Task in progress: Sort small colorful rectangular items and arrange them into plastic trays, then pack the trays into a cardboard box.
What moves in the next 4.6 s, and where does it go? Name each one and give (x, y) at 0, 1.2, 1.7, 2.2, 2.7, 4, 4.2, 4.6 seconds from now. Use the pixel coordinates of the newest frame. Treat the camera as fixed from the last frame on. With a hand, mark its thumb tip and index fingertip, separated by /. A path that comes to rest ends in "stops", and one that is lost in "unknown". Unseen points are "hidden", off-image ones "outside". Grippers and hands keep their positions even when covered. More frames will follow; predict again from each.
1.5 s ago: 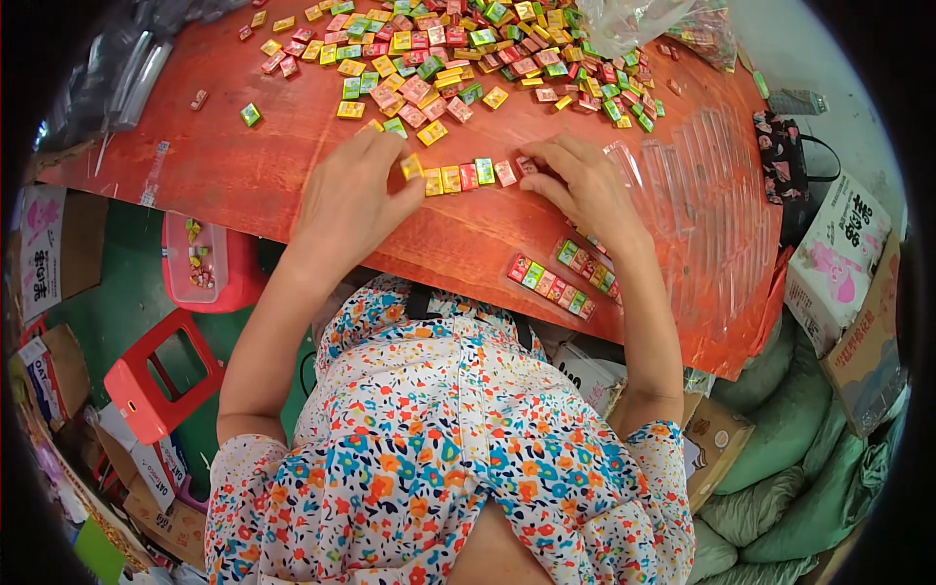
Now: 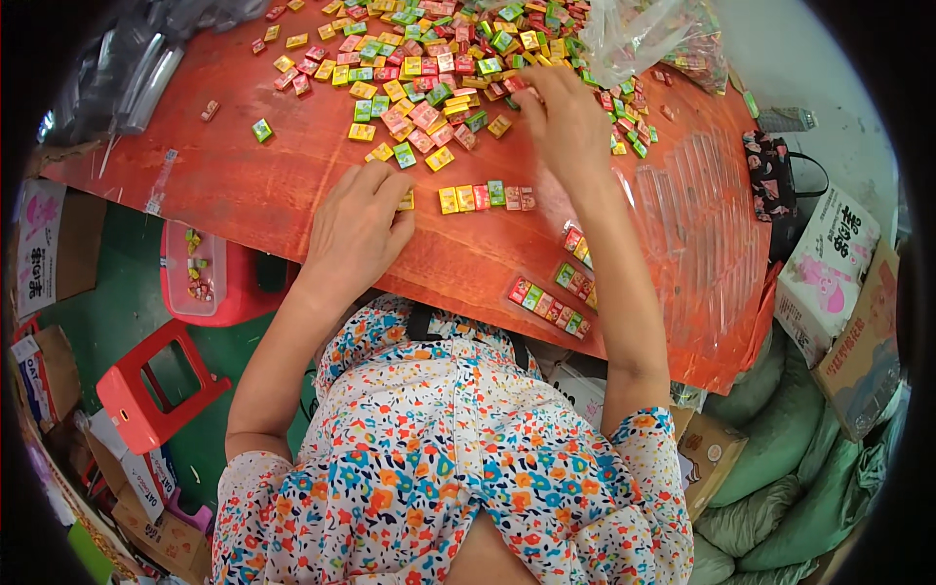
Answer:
clear plastic candy tray: (626, 197) (626, 197) (626, 197) (626, 197) (626, 197) (624, 218) (615, 211) (592, 209)
yellow wrapped candy: (448, 200) (421, 205) (434, 200) (442, 198) (457, 202) hidden hidden hidden
red wrapped candy: (515, 83) (445, 199) (451, 198) (450, 194) hidden hidden hidden hidden
yellow wrapped candy: (465, 197) (465, 197) (465, 197) (478, 197) (482, 201) (630, 206) (623, 206) (610, 205)
red wrapped candy: (481, 196) (481, 196) (481, 196) (493, 196) (496, 201) (632, 216) (626, 216) (615, 215)
green wrapped candy: (496, 193) (496, 193) (496, 193) (506, 195) (508, 199) (634, 227) (629, 227) (620, 225)
left hand: (401, 208)/(405, 183) (416, 217)/(414, 189) (431, 214)/(427, 190) (436, 213)/(444, 178) (446, 214)/(450, 187) (585, 223)/(618, 184) (573, 245)/(613, 188) (556, 276)/(587, 189)
right hand: (506, 99)/(512, 81) (458, 186)/(440, 163) (522, 209)/(516, 166) (506, 209)/(502, 173) (504, 207)/(503, 176) (609, 242)/(637, 217) (585, 245)/(616, 204) (566, 254)/(593, 205)

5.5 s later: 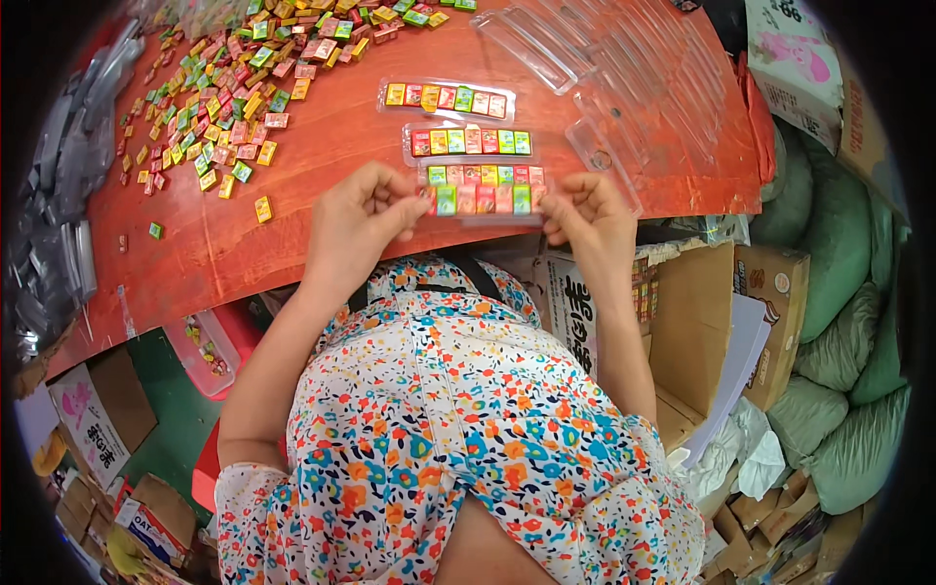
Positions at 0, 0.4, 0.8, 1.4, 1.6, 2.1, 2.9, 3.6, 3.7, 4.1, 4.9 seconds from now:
clear plastic candy tray: (484, 200) (479, 190) (472, 139) (450, 93) (447, 95) (619, 196) (580, 385) (549, 362) (554, 366) hidden hidden
clear plastic candy tray: (484, 174) (479, 205) (472, 155) hidden hidden hidden hidden hidden hidden hidden hidden
clear plastic candy tray: (469, 142) (469, 142) (469, 142) (464, 107) (481, 116) hidden hidden hidden hidden hidden hidden
clear plastic candy tray: (446, 99) (446, 99) (446, 99) (446, 123) (435, 123) hidden hidden hidden hidden hidden hidden
left hand: (418, 201)/(406, 199) (425, 186)/(406, 188) (420, 140)/(393, 131) (390, 89)/(362, 73) (384, 89)/(372, 80) (548, 152)/(552, 131) (586, 227)/(636, 202) (589, 229)/(639, 202) (592, 237)/(642, 208) (628, 215)/(658, 167) (556, 79)/(561, 42)
right hand: (543, 195)/(552, 189) (532, 192)/(545, 176) (526, 146)/(547, 129) (492, 98)/(516, 96) (482, 104)/(491, 115) (637, 213)/(630, 190) (586, 393)/(582, 388) (551, 382)/(554, 380) (555, 389)/(558, 380) (647, 336)/(654, 330) (590, 162)/(623, 116)

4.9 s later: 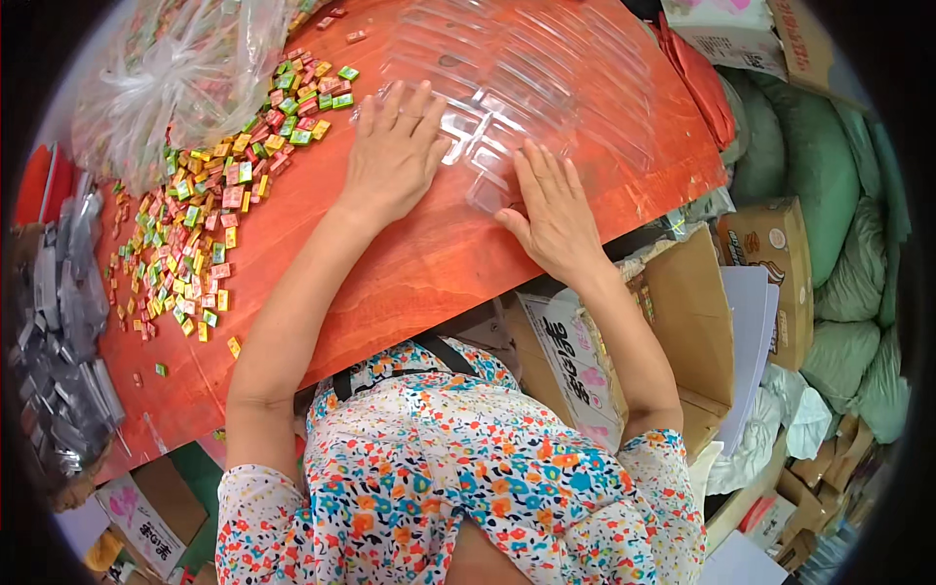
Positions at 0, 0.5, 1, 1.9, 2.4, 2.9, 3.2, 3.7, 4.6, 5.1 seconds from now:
clear plastic candy tray: hidden hidden hidden (386, 251) (373, 231) (373, 231) hidden hidden hidden hidden
clear plastic candy tray: hidden hidden hidden (366, 210) (359, 218) (350, 227) stops
pink wrapped candy: hidden hidden hidden hidden hidden hidden (249, 327) (249, 327) (249, 327) (264, 347)
red wrapped candy: hidden hidden hidden hidden hidden (243, 338) (263, 341) stops
green wrapped candy: hidden hidden hidden hidden hidden hidden (274, 291) (279, 292) (275, 295) (296, 310)
left hand: (441, 139)/(436, 98) (426, 132)/(433, 96) (430, 147)/(429, 114) (427, 269)/(409, 223) (289, 270)/(231, 239) (231, 295)/(187, 271) (257, 349)/(230, 327) (271, 351)/(253, 355) (267, 336)/(243, 317) (288, 338)/(270, 325)
right hand: (501, 211)/(520, 150) (508, 212)/(519, 167) (516, 207)/(518, 173) (413, 172)/(411, 155) (261, 190)/(244, 154) (304, 320)/(259, 303) (293, 278)/(271, 267) (280, 295)/(262, 281) (303, 300)/(272, 285) (319, 305)/(290, 292)

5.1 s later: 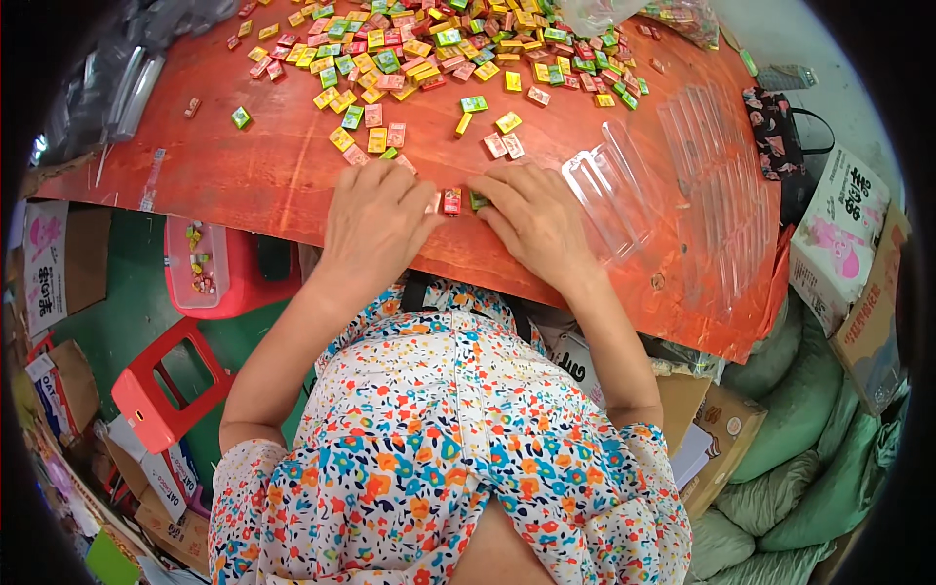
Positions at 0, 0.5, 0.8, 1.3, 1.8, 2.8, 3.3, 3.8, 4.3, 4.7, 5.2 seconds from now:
yellow wrapped candy: (464, 124) (433, 168) (413, 197) (418, 200) (429, 206) (429, 206) (429, 206) (435, 211) (473, 186) (506, 166) hidden
pink wrapped candy: (434, 202) (442, 202) (442, 202) (442, 202) (442, 202) (442, 202) (442, 202) (450, 206) (461, 201) (538, 172) (590, 223)
red wrapped candy: (452, 200) (452, 200) (452, 200) (452, 200) (452, 200) (452, 200) (452, 200) (466, 202) (475, 200) (552, 175) (593, 234)
green wrapped candy: (480, 199) (478, 194) (478, 194) (478, 194) (478, 194) (478, 194) (478, 194) (482, 198) (487, 194) (557, 172) (588, 248)
yellow wrapped candy: (507, 121) (516, 115) (494, 195) (497, 195) (497, 195) (497, 195) (497, 195) (497, 198) (534, 186) (563, 177) (589, 260)
pink wrapped candy: (494, 146) (494, 146) (494, 146) (494, 146) (499, 146) (512, 193) (513, 190) hidden hidden hidden hidden
left hand: (431, 211)/(429, 184) (465, 126)/(455, 114) (413, 200)/(412, 185) (418, 208)/(413, 190) (440, 167)/(430, 144) (411, 220)/(417, 192) (410, 223)/(413, 189) (439, 238)/(431, 197) (447, 223)/(442, 194) (504, 176)/(503, 152) (556, 217)/(563, 202)
right hand: (484, 211)/(476, 178) (506, 116)/(517, 102) (495, 205)/(494, 180) (512, 141)/(509, 116) (521, 157)/(508, 129) (515, 207)/(507, 171) (512, 211)/(499, 166) (509, 221)/(487, 178) (502, 211)/(488, 174) (559, 186)/(558, 157) (574, 266)/(593, 240)

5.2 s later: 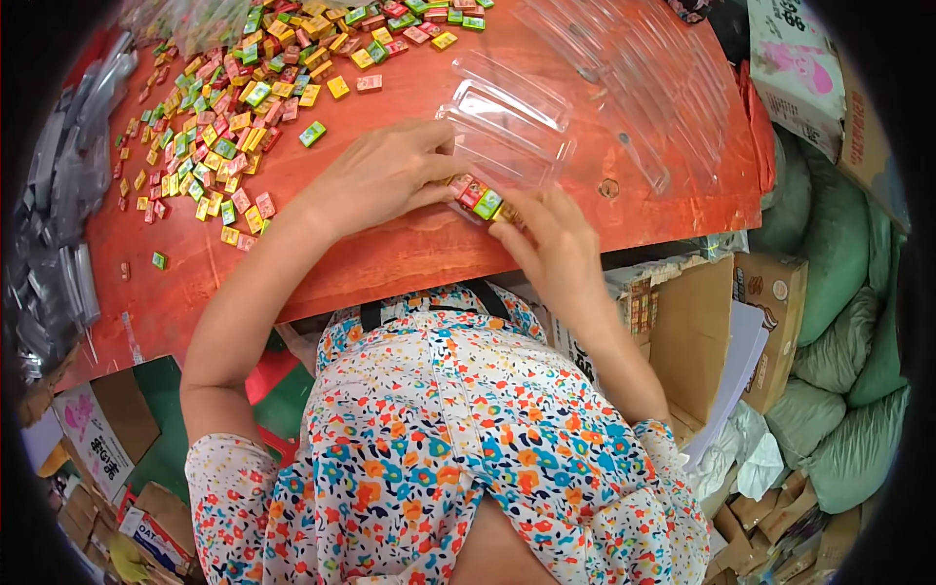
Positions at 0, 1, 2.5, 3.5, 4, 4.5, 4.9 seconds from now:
clear plastic candy tray: (483, 202) (500, 168) (421, 218) stops
red wrapped candy: (472, 195) (494, 169) hidden hidden hidden hidden hidden
green wrapped candy: (487, 205) (510, 170) hidden (493, 187) stops
yellow wrapped candy: (502, 214) hidden hidden (508, 189) stops
pink wrapped candy: hidden (289, 218) (289, 218) (289, 218) (309, 203) (344, 221) (340, 227)
left hand: (451, 187)/(453, 167) (497, 238)/(472, 146) (260, 248)/(243, 233) (259, 222)/(259, 203) (274, 215)/(272, 206) (269, 202)/(266, 193) (318, 267)/(315, 240)
right hand: (499, 222)/(503, 187) (505, 223)/(519, 159) (304, 139)/(289, 117) (342, 229)/(334, 203) (335, 194)/(306, 192) (363, 219)/(336, 207) (351, 216)/(330, 196)

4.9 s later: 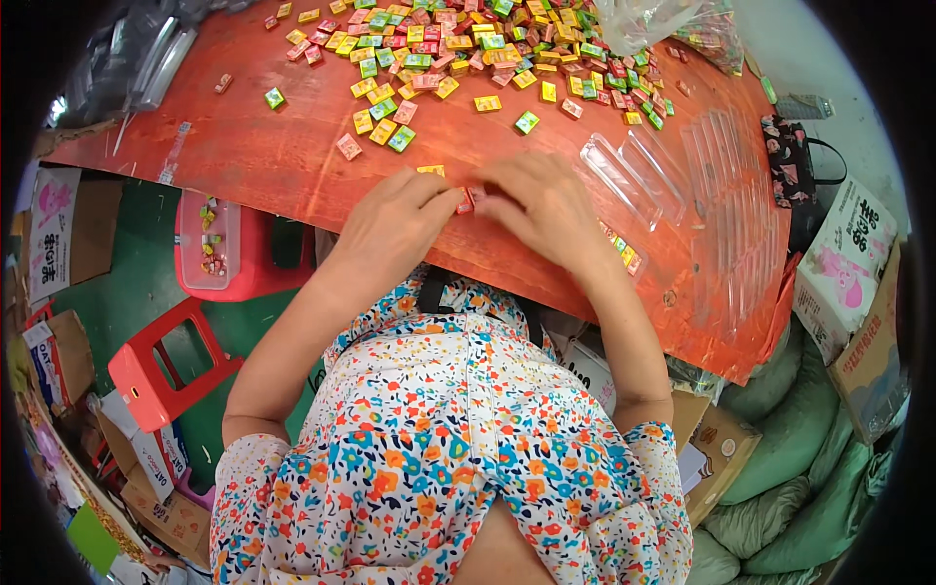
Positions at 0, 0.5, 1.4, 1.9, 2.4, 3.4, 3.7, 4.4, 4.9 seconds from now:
yellow wrapped candy: (431, 171) (449, 177) (425, 205) (423, 212) (424, 209) (426, 202) (426, 202) (429, 198) (599, 163)
red wrapped candy: (464, 202) (464, 202) (459, 204) (462, 202) (464, 200) (462, 201) (462, 201) (462, 198) (618, 181)
pink wrapped candy: (478, 196) (482, 197) hidden hidden (482, 194) (481, 198) (481, 198) (475, 196) (624, 189)
pink wrapped candy: (443, 211) (443, 211) (443, 211) (440, 207) (441, 204) (444, 200) (444, 200) (445, 198) (608, 172)
yellow wrapped candy: (487, 102) (481, 109) hidden hidden (502, 193) (500, 194) (500, 194) (584, 193) (633, 195)
green wrapped candy: (526, 121) (526, 121) (526, 121) (526, 121) (526, 121) (516, 155) (531, 174) (610, 191) (657, 205)
green wrapped candy: (401, 137) (401, 137) (401, 137) (401, 137) (401, 137) (393, 163) (391, 171) hidden hidden
left hand: (436, 215)/(453, 192) (420, 181)/(439, 163) (416, 218)/(417, 198) (415, 229)/(413, 202) (465, 223)/(452, 182) (410, 144)/(399, 132) (403, 176)/(392, 157) (434, 216)/(436, 181) (599, 176)/(600, 155)
right hand: (489, 194)/(486, 166) (487, 115)/(479, 95) (468, 232)/(462, 183) (449, 227)/(442, 181) (502, 211)/(503, 166) (526, 160)/(522, 138) (526, 188)/(523, 160) (486, 212)/(489, 179) (625, 202)/(638, 182)

